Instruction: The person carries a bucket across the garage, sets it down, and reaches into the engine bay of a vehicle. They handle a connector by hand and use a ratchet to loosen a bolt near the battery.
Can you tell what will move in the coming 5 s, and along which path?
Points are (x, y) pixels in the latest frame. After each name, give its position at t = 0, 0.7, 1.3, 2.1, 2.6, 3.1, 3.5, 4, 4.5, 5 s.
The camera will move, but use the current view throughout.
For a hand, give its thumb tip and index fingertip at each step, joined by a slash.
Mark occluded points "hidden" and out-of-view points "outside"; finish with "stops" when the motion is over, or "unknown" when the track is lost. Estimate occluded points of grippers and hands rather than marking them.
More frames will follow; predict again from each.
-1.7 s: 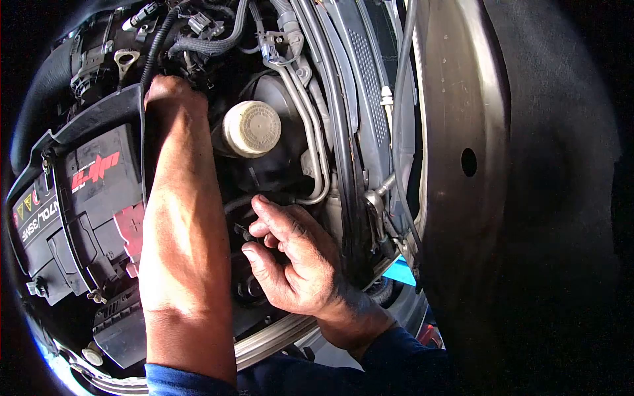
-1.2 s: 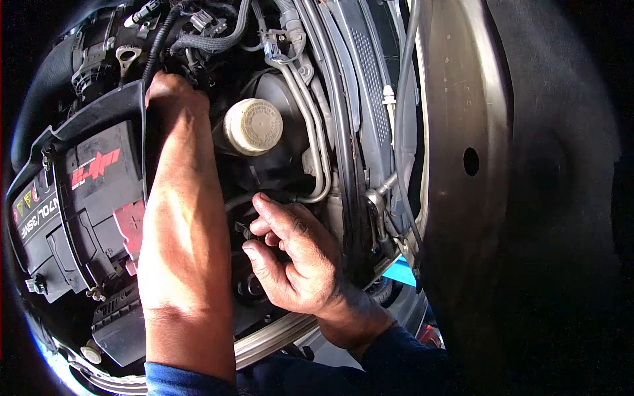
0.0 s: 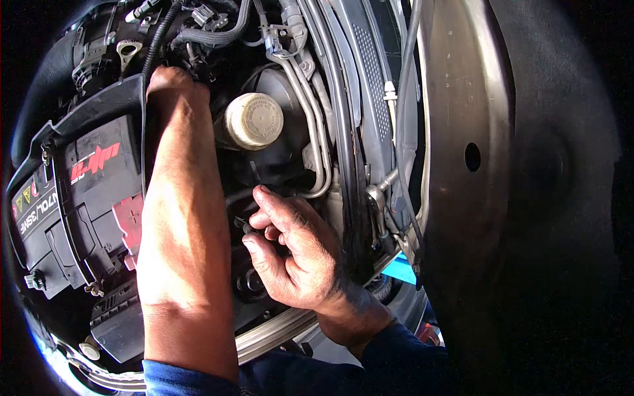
left hand: (187, 75)/(191, 78) (190, 90)/(187, 88) (192, 86)/(187, 83) (189, 75)/(182, 79) (189, 83)/(184, 88) (190, 105)/(190, 109) (186, 96)/(186, 100) (185, 72)/(185, 77) (182, 62)/(184, 70) unknown

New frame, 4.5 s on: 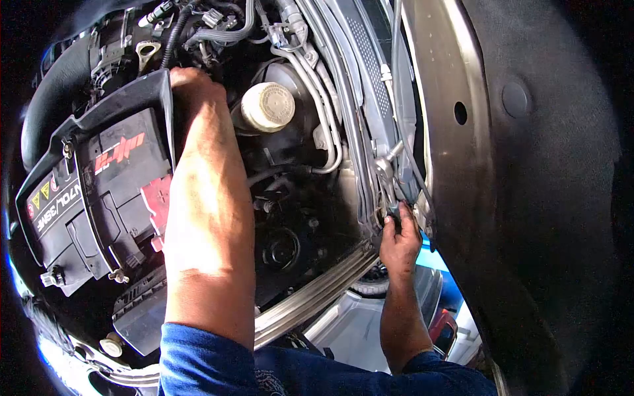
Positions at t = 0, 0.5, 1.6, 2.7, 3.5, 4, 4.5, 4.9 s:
ratchet wrench with grey-blue handle: (389, 192) (384, 192) (352, 173) (290, 107) (221, 64) (231, 53) (221, 61) (211, 65)
right hand: (392, 219)/(403, 205) (390, 217)/(399, 203) (370, 197)/(366, 182) (280, 77)/(277, 94) (231, 70)/(211, 62) (243, 64)/(232, 52) (234, 71)/(219, 59) (222, 73)/(219, 75)

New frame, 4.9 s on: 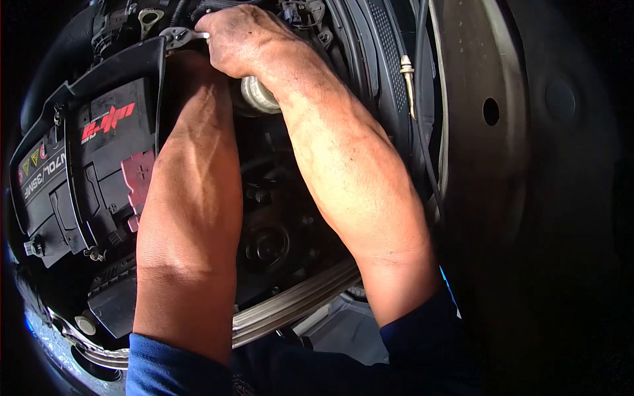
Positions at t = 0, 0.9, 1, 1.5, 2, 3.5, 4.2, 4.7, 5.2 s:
ratchet wrench with grey-blue handle: (213, 35) (218, 33) (217, 32) (214, 38) (219, 43) (229, 45) (223, 38) (217, 35) (191, 39)
left hand: (184, 19)/(209, 10) (172, 19)/(209, 0) (171, 19)/(209, 1) (179, 18)/outside (177, 35)/(201, 20) (172, 40)/(196, 22) (172, 42)/(196, 27) (173, 40)/(199, 28) (173, 42)/(203, 27)
right hand: (221, 40)/(219, 45) (224, 28)/(216, 30) (226, 27)/(217, 30) (226, 29)/(217, 31) (230, 49)/(217, 43) (251, 37)/(252, 34) (238, 30)/(252, 4) outside (186, 10)/(207, 21)

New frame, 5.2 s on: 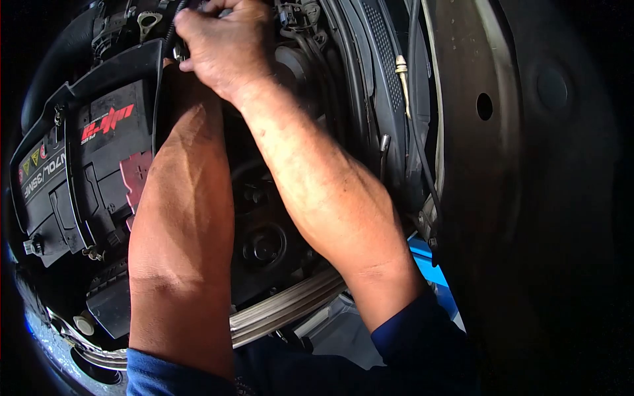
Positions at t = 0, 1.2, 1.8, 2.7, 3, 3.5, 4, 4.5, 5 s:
ratchet wrench with grey-blue handle: (188, 42) (211, 41) (179, 44) (165, 25) (223, 54) (222, 57) (222, 58) (222, 58) (216, 49)
left hand: (172, 44)/(201, 30) (178, 43)/(216, 36) (230, 76)/(239, 77) (240, 99)/(236, 91) (208, 85)/(217, 79) (202, 68)/(212, 60) (183, 17)/outside (166, 43)/(178, 44) (172, 37)/(181, 43)
right hand: (184, 13)/(204, 24) outside/(256, 2) (209, 6)/(220, 11) (162, 28)/(186, 4) (250, 48)/(274, 36) (236, 64)/(250, 51) (234, 64)/(250, 52) (242, 60)/(246, 48) (240, 46)/(257, 25)

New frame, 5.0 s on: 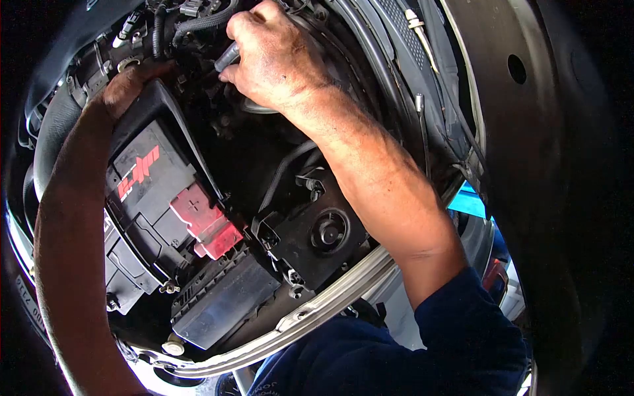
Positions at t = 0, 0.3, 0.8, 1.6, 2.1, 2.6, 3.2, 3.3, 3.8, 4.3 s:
ratchet wrench with grey-blue handle: (217, 68) (207, 71) (206, 71) (221, 65) (209, 73) (213, 73) (222, 75) (209, 73) (240, 55) (235, 60)
left hand: (163, 68)/(175, 68) (163, 56)/(179, 64) (159, 53)/(179, 61) (156, 72)/(170, 71) (158, 89)/(167, 83) (165, 96)/(168, 94) (168, 97)/(163, 92) (167, 101)/(163, 92) (170, 93)/(173, 89) (167, 95)/(174, 86)
right hand: (239, 55)/(248, 30) (210, 59)/(231, 7) (185, 91)/(195, 95) (172, 85)/(180, 75) (176, 99)/(174, 99) (171, 100)/(168, 111) (180, 97)/(177, 100) (176, 105)/(179, 102) (170, 93)/(166, 100) (169, 83)/(163, 96)

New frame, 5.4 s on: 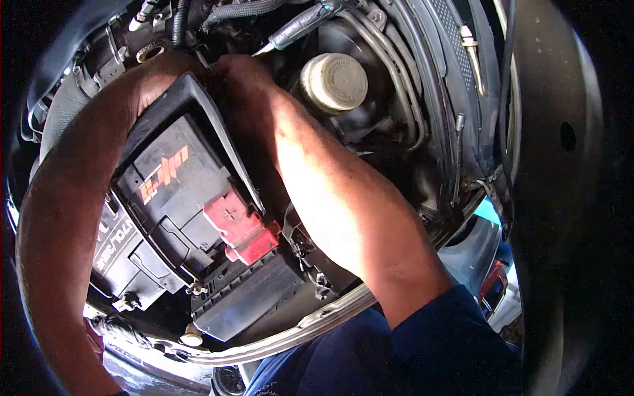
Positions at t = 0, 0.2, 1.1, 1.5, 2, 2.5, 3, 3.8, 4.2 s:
ratchet wrench with grey-blue handle: (274, 44) (272, 43) (268, 45) (249, 45) (243, 57) (262, 48) (279, 48) (258, 50) (256, 43)
left hand: (207, 82)/(210, 77) (206, 84)/(209, 79) (199, 91)/(204, 88) (199, 88)/(204, 83) (200, 90)/(202, 87) (201, 91)/(205, 87) (194, 91)/(202, 85) (204, 81)/(210, 80) (199, 70)/(211, 74)
right hand: (213, 68)/(203, 75) (216, 63)/(208, 67) (211, 67)/(212, 75) (221, 112)/(236, 106) (212, 89)/(228, 88) (218, 73)/(230, 85) (228, 71)/(230, 70) (208, 89)/(225, 79) (211, 74)/(219, 68)

